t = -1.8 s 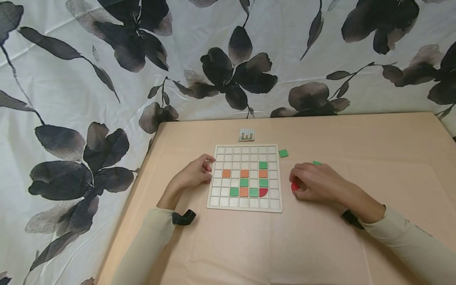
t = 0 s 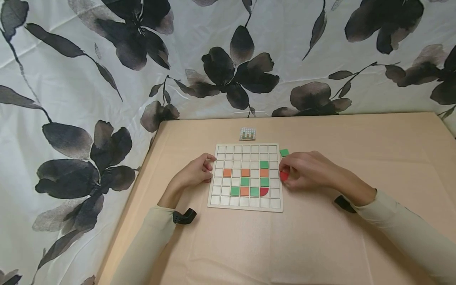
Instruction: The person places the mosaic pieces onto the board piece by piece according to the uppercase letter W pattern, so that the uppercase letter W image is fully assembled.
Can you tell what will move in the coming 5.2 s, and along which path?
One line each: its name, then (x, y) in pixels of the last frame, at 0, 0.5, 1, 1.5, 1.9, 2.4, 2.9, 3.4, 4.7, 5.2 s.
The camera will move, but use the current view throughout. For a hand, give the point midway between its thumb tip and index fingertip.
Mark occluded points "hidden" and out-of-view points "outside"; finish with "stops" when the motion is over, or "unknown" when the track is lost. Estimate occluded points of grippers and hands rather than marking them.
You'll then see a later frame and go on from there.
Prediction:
red quarter-circle mosaic tile: (284, 176) (274, 173) (262, 173) (251, 176) (243, 177) (235, 182) (230, 186) (228, 188) stops
right hand: (284, 178) (273, 176) (262, 175) (251, 178) (242, 180) (234, 183) (231, 185) (229, 187) (232, 184) (248, 177)

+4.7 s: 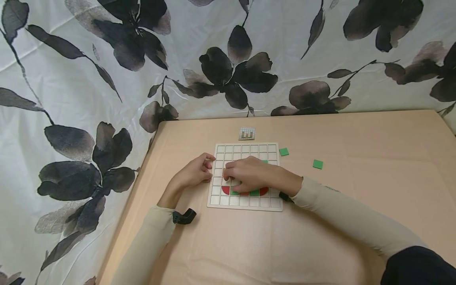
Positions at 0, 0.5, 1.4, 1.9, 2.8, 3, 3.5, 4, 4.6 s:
right hand: (229, 186) (245, 179) (279, 170) (295, 170) (317, 170) (318, 169) (318, 169) (317, 167) (313, 163)

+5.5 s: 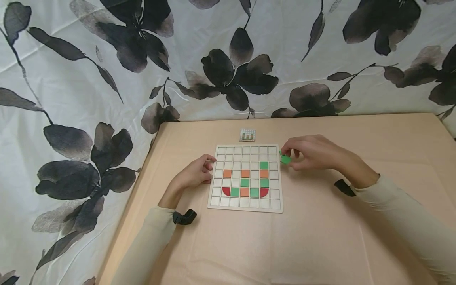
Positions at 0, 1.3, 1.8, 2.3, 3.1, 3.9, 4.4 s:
green square mosaic tile: (286, 160) (254, 168) (242, 171) (235, 177) (228, 181) stops
right hand: (286, 160) (252, 170) (240, 173) (233, 178) (227, 182) (227, 181) (239, 173)

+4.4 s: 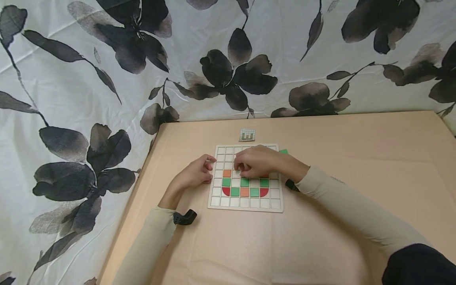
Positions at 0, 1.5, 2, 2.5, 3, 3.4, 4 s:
right hand: (238, 173) (276, 157) (283, 155) (286, 155) (288, 156) (288, 156) (286, 153)

